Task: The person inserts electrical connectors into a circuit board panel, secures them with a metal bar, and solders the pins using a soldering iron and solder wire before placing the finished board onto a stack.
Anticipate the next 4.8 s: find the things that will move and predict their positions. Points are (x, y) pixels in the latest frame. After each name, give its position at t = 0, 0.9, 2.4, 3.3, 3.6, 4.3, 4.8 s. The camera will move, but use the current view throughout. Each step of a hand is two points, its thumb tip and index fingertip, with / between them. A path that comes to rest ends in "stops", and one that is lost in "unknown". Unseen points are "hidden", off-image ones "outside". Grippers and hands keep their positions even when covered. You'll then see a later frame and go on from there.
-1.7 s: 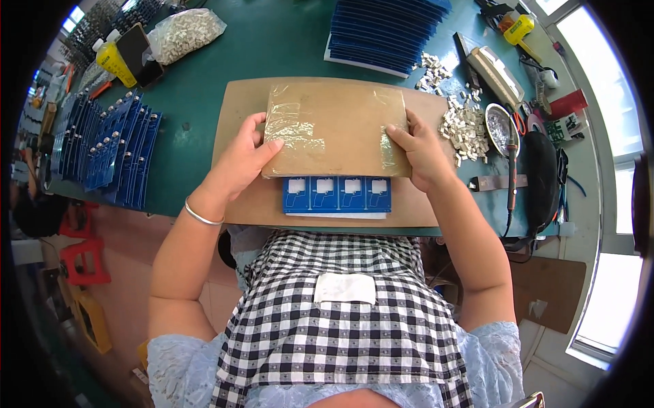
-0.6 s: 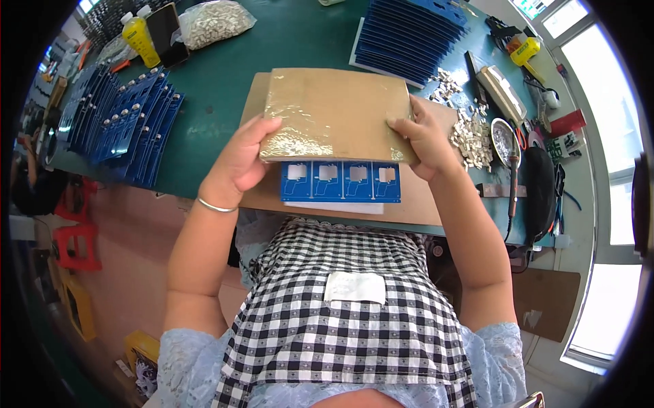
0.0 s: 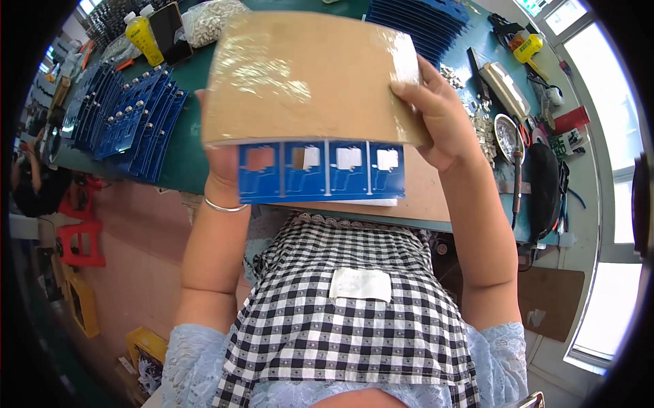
cardboard-backed foam pad: (317, 80) (257, 123) (325, 110) (378, 171) (367, 161) (362, 163) (358, 159)
blue circuit board panel: (321, 168) (253, 200) (311, 186) (360, 171) (350, 164) (345, 165) (343, 160)
white foam sheet: (358, 203) (360, 143) (567, 199) stops
left hand: (211, 111)/(263, 93) (216, 160)/(247, 137) unknown
right hand: (390, 86)/(390, 55) (357, 184)/(371, 127) (338, 146)/(327, 95) (377, 228)/(366, 208) (361, 227)/(341, 215) (394, 163)/(379, 147) (385, 156)/(374, 146)

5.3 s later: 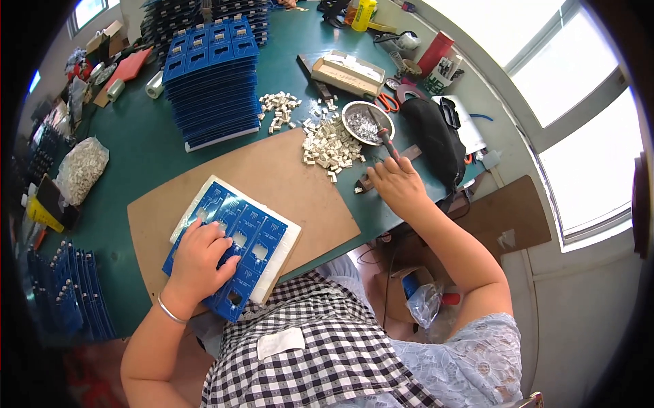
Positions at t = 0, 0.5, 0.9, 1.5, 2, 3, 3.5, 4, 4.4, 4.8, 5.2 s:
flat metal bar: (388, 169) (388, 167) (372, 176) (349, 211) (347, 213) (224, 221) (227, 226) stops
gray and red soldering iron: (389, 146) (389, 146) (389, 146) (389, 146) (389, 146) (389, 146) (395, 149) (414, 146) (412, 112) (437, 121) (459, 133)
left hand: (233, 261)/(227, 244) (232, 259)/(228, 243) (231, 258)/(228, 242) (230, 258)/(228, 243) (231, 258)/(228, 242) (238, 259)/(235, 242) (220, 250)/(216, 241) (233, 245)/(224, 233) (228, 338)/(221, 330) (240, 373)/(236, 370) (236, 347)/(235, 344)
right hand: (383, 180)/(375, 171) (381, 177)/(375, 170) (371, 186)/(360, 175) (339, 228)/(333, 214) (373, 210)/(359, 190) (253, 237)/(254, 214) (417, 162)/(397, 155) (431, 160)/(422, 156) (424, 138)/(423, 133) (443, 140)/(441, 129) (468, 143)/(461, 139)

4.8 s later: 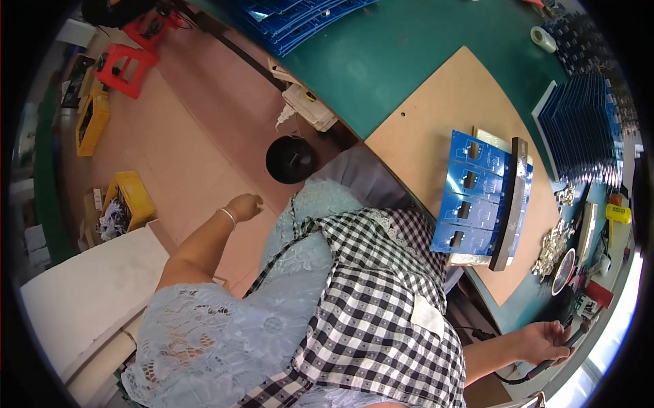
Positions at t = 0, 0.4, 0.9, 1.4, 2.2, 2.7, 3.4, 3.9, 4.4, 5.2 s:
gray and red soldering iron: (574, 340) (563, 354) (541, 385) outside hidden hidden (577, 361) (475, 303) (576, 321) (560, 276)
thin solder wire: hidden hidden hidden hidden hidden hidden (287, 177) (361, 286) (392, 267) (439, 235)
left hand: (261, 211)/(260, 204) (290, 196)/(291, 191) (316, 189)/(323, 176) (359, 213)/(365, 204) (363, 221)/(366, 215) (350, 225)/(351, 221) (285, 185)/(291, 188) (331, 268)/(331, 262) (164, 184)/(165, 191) (342, 174)/(343, 176)
right hand: (567, 352)/(571, 346) (561, 366)/(561, 358) (547, 388)/(547, 383) unknown

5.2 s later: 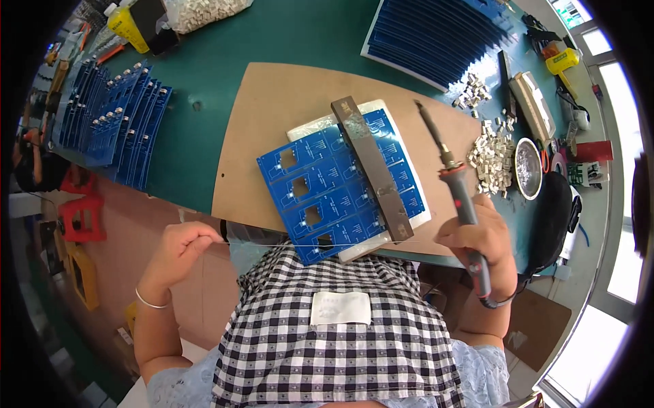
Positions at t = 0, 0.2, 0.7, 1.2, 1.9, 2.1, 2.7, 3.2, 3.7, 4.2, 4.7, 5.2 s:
gray and red soldering iron: (461, 199) (387, 184) (479, 183) (423, 205) (402, 198) (401, 197) (398, 191) (398, 188) (399, 205) (396, 206) (399, 212) (408, 223)
thin solder wire: (276, 245) (341, 230) (301, 173) (311, 163) (316, 164) (317, 164) (317, 155) (318, 149) (311, 164) (318, 168) (320, 169) (330, 176)
left hand: (211, 236)/(216, 236) (271, 250)/(271, 195) (279, 184)/(275, 179) (290, 175)/(285, 181) (294, 177)/(292, 182) (294, 177)/(292, 182) (297, 167)/(292, 174) (299, 158)/(296, 162) (296, 171)/(295, 173) (305, 176)/(301, 181) (306, 180)/(303, 176) (315, 184)/(312, 186)
right hand: (438, 241)/(450, 238) (385, 236)/(381, 227) (444, 245)/(457, 219) (418, 219)/(437, 195) (394, 205)/(402, 187) (394, 203)/(401, 187) (393, 198)/(399, 182) (392, 194)/(399, 178) (391, 217)/(398, 199) (386, 217)/(394, 198) (390, 225)/(398, 207) (399, 233)/(407, 214)

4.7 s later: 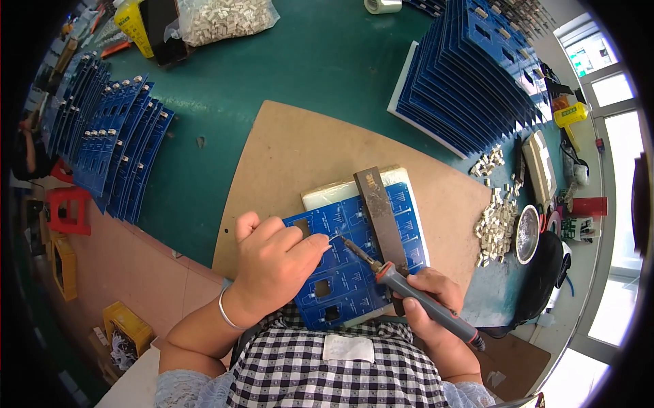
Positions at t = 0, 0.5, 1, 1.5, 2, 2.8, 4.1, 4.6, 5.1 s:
gray and red soldering iron: (409, 289) (415, 297) (412, 298) (412, 305) (408, 308) (407, 312) (412, 325) (409, 329) (408, 332)
thin solder wire: (334, 238) (344, 246) (345, 248) (349, 255) (336, 259) (345, 261) (356, 275) (347, 284) (350, 284)
left hand: (317, 246)/(316, 245) (327, 252)/(325, 257) (331, 256)/(332, 257) (330, 262)/(333, 260) (319, 262)/(319, 265) (326, 268)/(331, 266) (342, 284)/(345, 282) (329, 287)/(330, 289) (331, 289)/(339, 288)
right hand: (398, 301)/(408, 283) (405, 307)/(415, 289) (402, 309)/(411, 291) (403, 314)/(413, 297) (400, 318)/(410, 299) (397, 322)/(408, 305) (402, 335)/(413, 319) (399, 337)/(410, 322) (397, 341)/(409, 325)

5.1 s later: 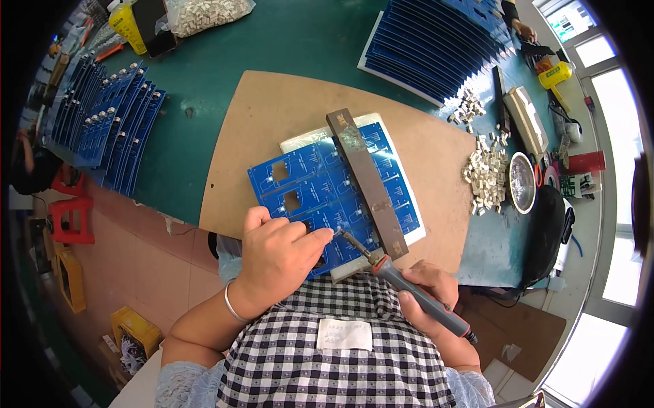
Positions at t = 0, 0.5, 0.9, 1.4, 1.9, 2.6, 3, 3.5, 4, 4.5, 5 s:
gray and red soldering iron: (404, 284) (410, 285) (404, 281) (413, 290) (414, 295) (411, 290) (419, 300) (412, 300) (412, 303) (410, 300) (427, 299)
thin solder wire: (336, 233) (329, 237) (334, 234) (341, 244) (348, 247) (348, 243) (347, 252) (343, 259) (345, 259) (342, 256) (329, 253)
left hand: (317, 241)/(325, 237) (310, 238)/(311, 234) (311, 242)/(318, 233) (321, 249)/(322, 251) (330, 259)/(336, 252) (334, 254)/(338, 248) (331, 262)/(335, 261) (325, 265)/(326, 267) (326, 269)/(330, 268) (326, 263)/(330, 260) (312, 257)/(317, 250)
right hand: (394, 295)/(404, 276) (399, 295)/(409, 277) (395, 292)/(405, 271) (404, 302)/(414, 282) (404, 307)/(413, 288) (402, 301)/(411, 283) (409, 311)/(419, 293) (403, 311)/(412, 293) (401, 315)/(411, 297) (402, 312)/(411, 294) (419, 312)/(428, 295)

